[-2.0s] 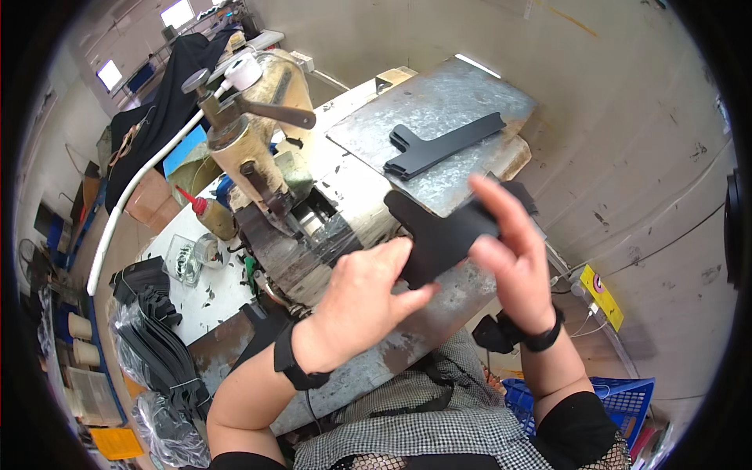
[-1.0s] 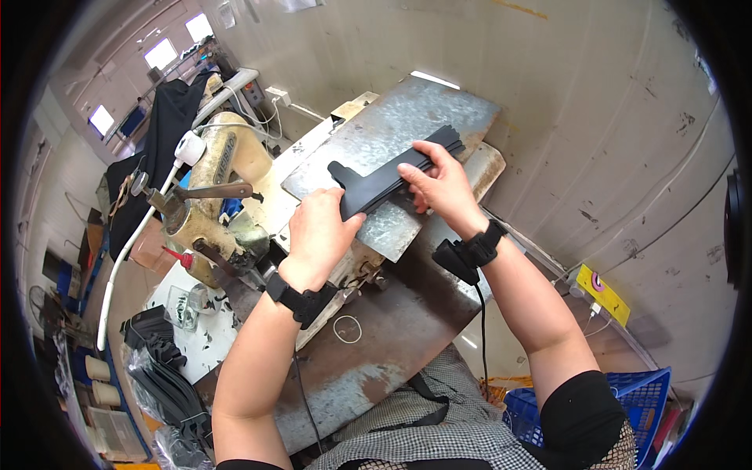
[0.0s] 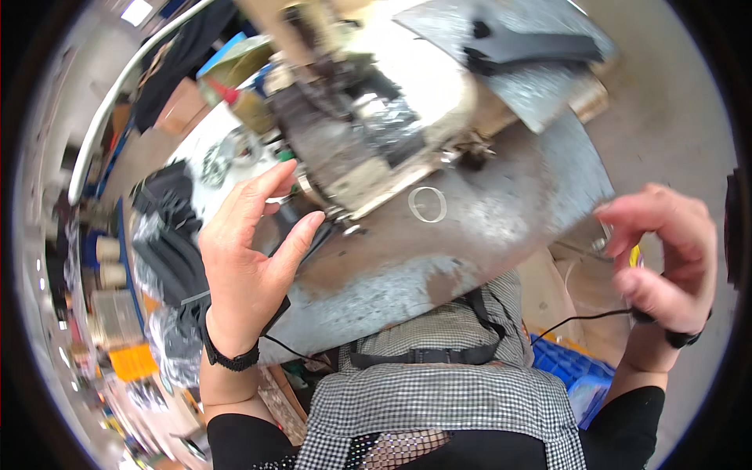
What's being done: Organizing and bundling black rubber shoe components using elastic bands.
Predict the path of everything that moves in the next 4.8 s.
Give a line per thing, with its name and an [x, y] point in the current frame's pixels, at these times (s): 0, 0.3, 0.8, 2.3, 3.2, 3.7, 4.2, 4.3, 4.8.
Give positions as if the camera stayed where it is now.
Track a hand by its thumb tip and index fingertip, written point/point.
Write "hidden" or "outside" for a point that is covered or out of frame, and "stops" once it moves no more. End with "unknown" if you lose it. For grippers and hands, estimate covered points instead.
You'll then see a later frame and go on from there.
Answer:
stack of black T-shaped rubber pieces: hidden [277, 263] [274, 264] [376, 262] [382, 260] [382, 262] [371, 243] [371, 244] [342, 234]
left hand: [314, 219]/[291, 165] [250, 304]/[210, 267] [294, 287]/[263, 251] [376, 300]/[353, 247] [387, 261]/[383, 235] [387, 248]/[377, 199] [373, 244]/[383, 206] [371, 242]/[381, 203] [334, 181]/[344, 155]
right hand: [622, 289]/[608, 204] [377, 281]/[357, 244] [331, 281]/[314, 258] [420, 238]/[424, 244] [412, 248]/[422, 176] [432, 201]/[410, 256] [403, 217]/[386, 246] [402, 221]/[386, 247] [397, 173]/[376, 197]

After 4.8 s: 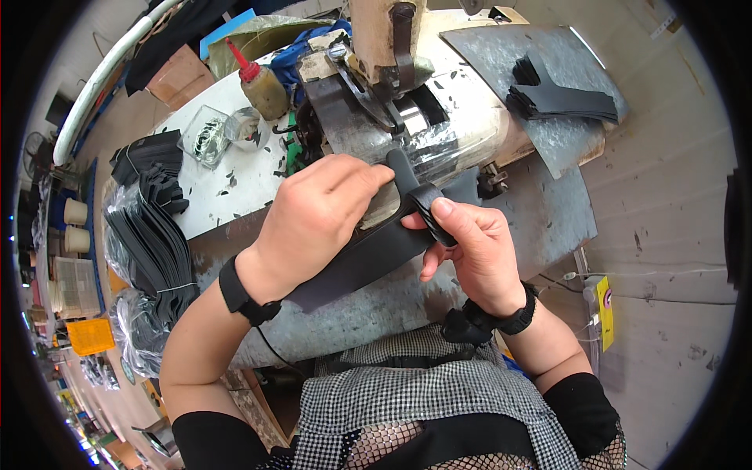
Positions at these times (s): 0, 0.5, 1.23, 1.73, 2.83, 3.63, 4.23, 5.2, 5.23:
stack of black T-shaped rubber pieces: [378, 253] [377, 232] [374, 230] [383, 256] [381, 224] [380, 225] [377, 228] [371, 230] [370, 228]
left hand: [366, 193]/[385, 169] [375, 179]/[397, 156] [375, 171]/[397, 152] [390, 187]/[409, 128] [389, 161]/[410, 148] [389, 163]/[406, 144] [374, 181]/[392, 160] [375, 172]/[395, 152] [374, 169]/[392, 151]
right hand: [440, 201]/[409, 218] [452, 167]/[420, 185] [445, 159]/[413, 184] [454, 186]/[420, 204] [461, 151]/[427, 168] [460, 148]/[430, 165] [436, 164]/[410, 188] [432, 157]/[407, 181] [431, 152]/[407, 178]

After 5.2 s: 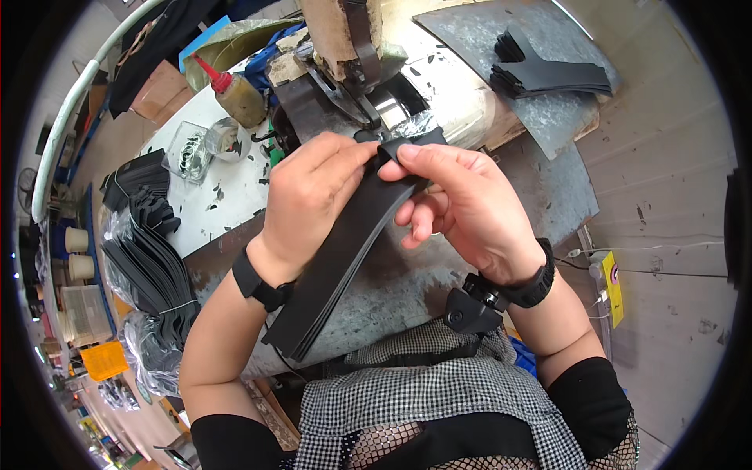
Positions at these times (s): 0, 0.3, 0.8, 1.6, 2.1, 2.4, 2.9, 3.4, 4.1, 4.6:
stack of black T-shaped rubber pieces: [355, 233] [370, 236] [371, 241] [445, 215] [691, 121] [561, 73] stops
thick stack of black T-shaped rubber pieces: hidden hidden hidden [313, 247] [313, 247] [313, 247] [313, 247] [277, 276] [267, 327] [285, 324]
left hand: [355, 168]/[371, 147] [371, 163]/[388, 140] [367, 184]/[385, 160] [431, 277]/[421, 213] [372, 277]/[373, 237] [316, 290]/[314, 267] [266, 294]/[252, 273] [272, 301]/[258, 275] [324, 314]/[309, 288] [342, 308]/[321, 281]
right hand: [412, 146]/[389, 175] [449, 145]/[425, 168] [413, 180]/[391, 197] [480, 202]/[455, 192] unknown

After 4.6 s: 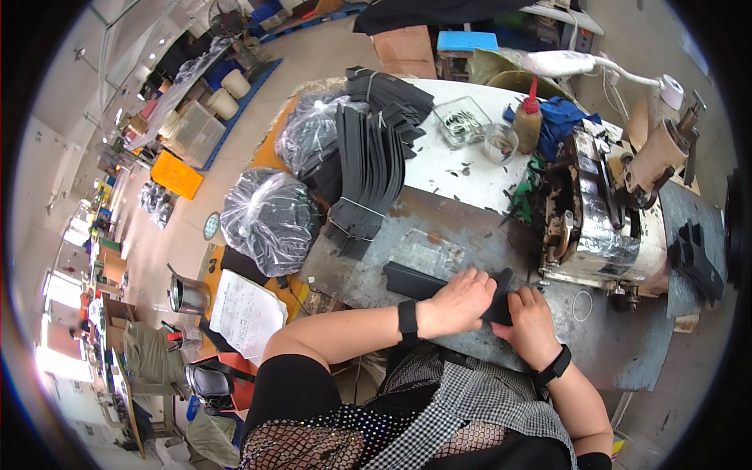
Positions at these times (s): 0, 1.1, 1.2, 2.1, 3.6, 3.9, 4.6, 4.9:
thick stack of black T-shaped rubber pieces: [452, 295] [547, 315] [554, 323] [583, 316] [592, 280] [586, 302] [590, 283] [561, 314]
left hand: [474, 320]/[481, 290] [580, 303]/[592, 262] [581, 315]/[599, 266] [563, 311]/[603, 302] [596, 243]/[620, 243] [590, 269]/[625, 244] [601, 247]/[625, 244] [602, 274]/[640, 243]
right hand: [498, 331]/[511, 307] [572, 330]/[564, 317] [595, 314]/[574, 319] [582, 319]/[561, 329] [632, 272]/[608, 278] [630, 288]/[604, 294] [633, 269]/[610, 276] [640, 290]/[621, 281]

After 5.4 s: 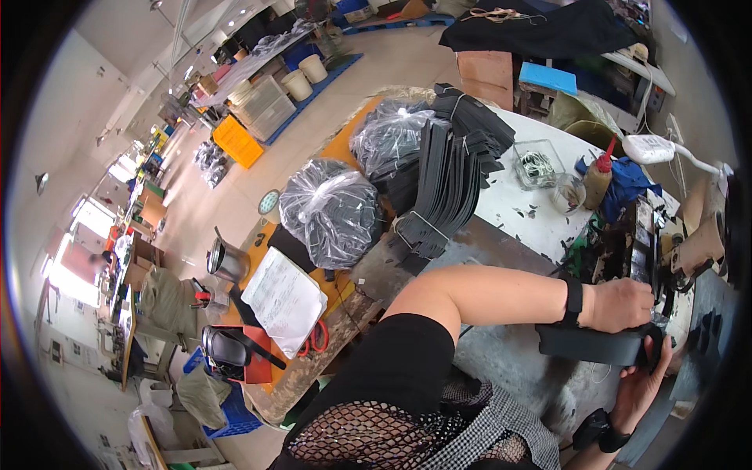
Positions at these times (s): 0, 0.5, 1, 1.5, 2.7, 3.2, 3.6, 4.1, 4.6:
thick stack of black T-shaped rubber pieces: [602, 345] [598, 364] [589, 347] [607, 350] [582, 367] [592, 353] [591, 366] [599, 342] [594, 346]
left hand: [632, 325]/[634, 319] [635, 348]/[656, 341] [619, 324]/[642, 319] [633, 317]/[653, 319] [621, 334]/[659, 316] [628, 327]/[643, 321] [622, 331]/[658, 318] [629, 318]/[643, 315] [622, 319]/[640, 317]
right hand: [666, 346]/[660, 333] [665, 366]/[666, 347] [648, 344]/[631, 338] [663, 351]/[645, 345] [651, 359]/[633, 353] [665, 342]/[649, 336] [652, 355]/[631, 354] [661, 341]/[645, 337] [655, 337]/[635, 333]

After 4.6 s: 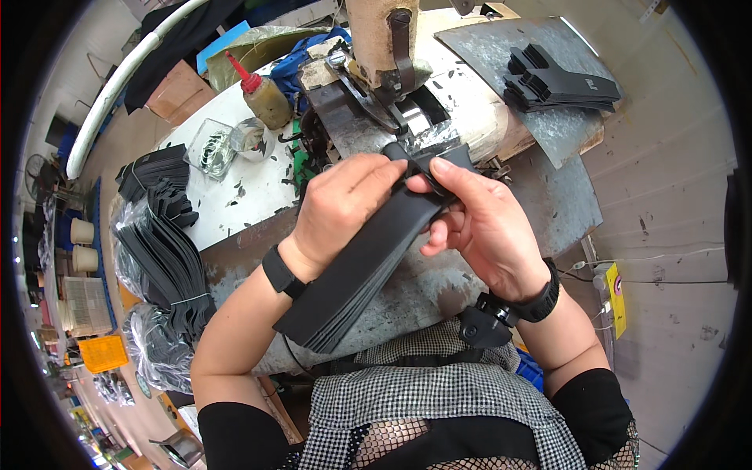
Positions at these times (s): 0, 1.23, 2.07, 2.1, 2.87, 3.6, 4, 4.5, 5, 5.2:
thick stack of black T-shaped rubber pieces: [376, 249] [393, 253] [392, 254] [394, 256] [377, 255] [377, 258] [377, 259] [499, 233] [688, 100] [588, 62]
left hand: [385, 186]/[402, 162] [399, 172]/[426, 138] [392, 169]/[418, 143] [394, 168]/[423, 139] [392, 173]/[402, 155] [392, 183]/[404, 161] [394, 175]/[406, 156] [456, 316]/[469, 267] [535, 238]/[540, 178] [543, 230]/[548, 193]
right hand: [442, 161]/[413, 183] [473, 160]/[449, 186] [468, 157]/[445, 179] [475, 162]/[452, 183] [442, 149]/[419, 168] [434, 169]/[411, 186] [441, 154]/[417, 173] [540, 210]/[526, 180] unknown

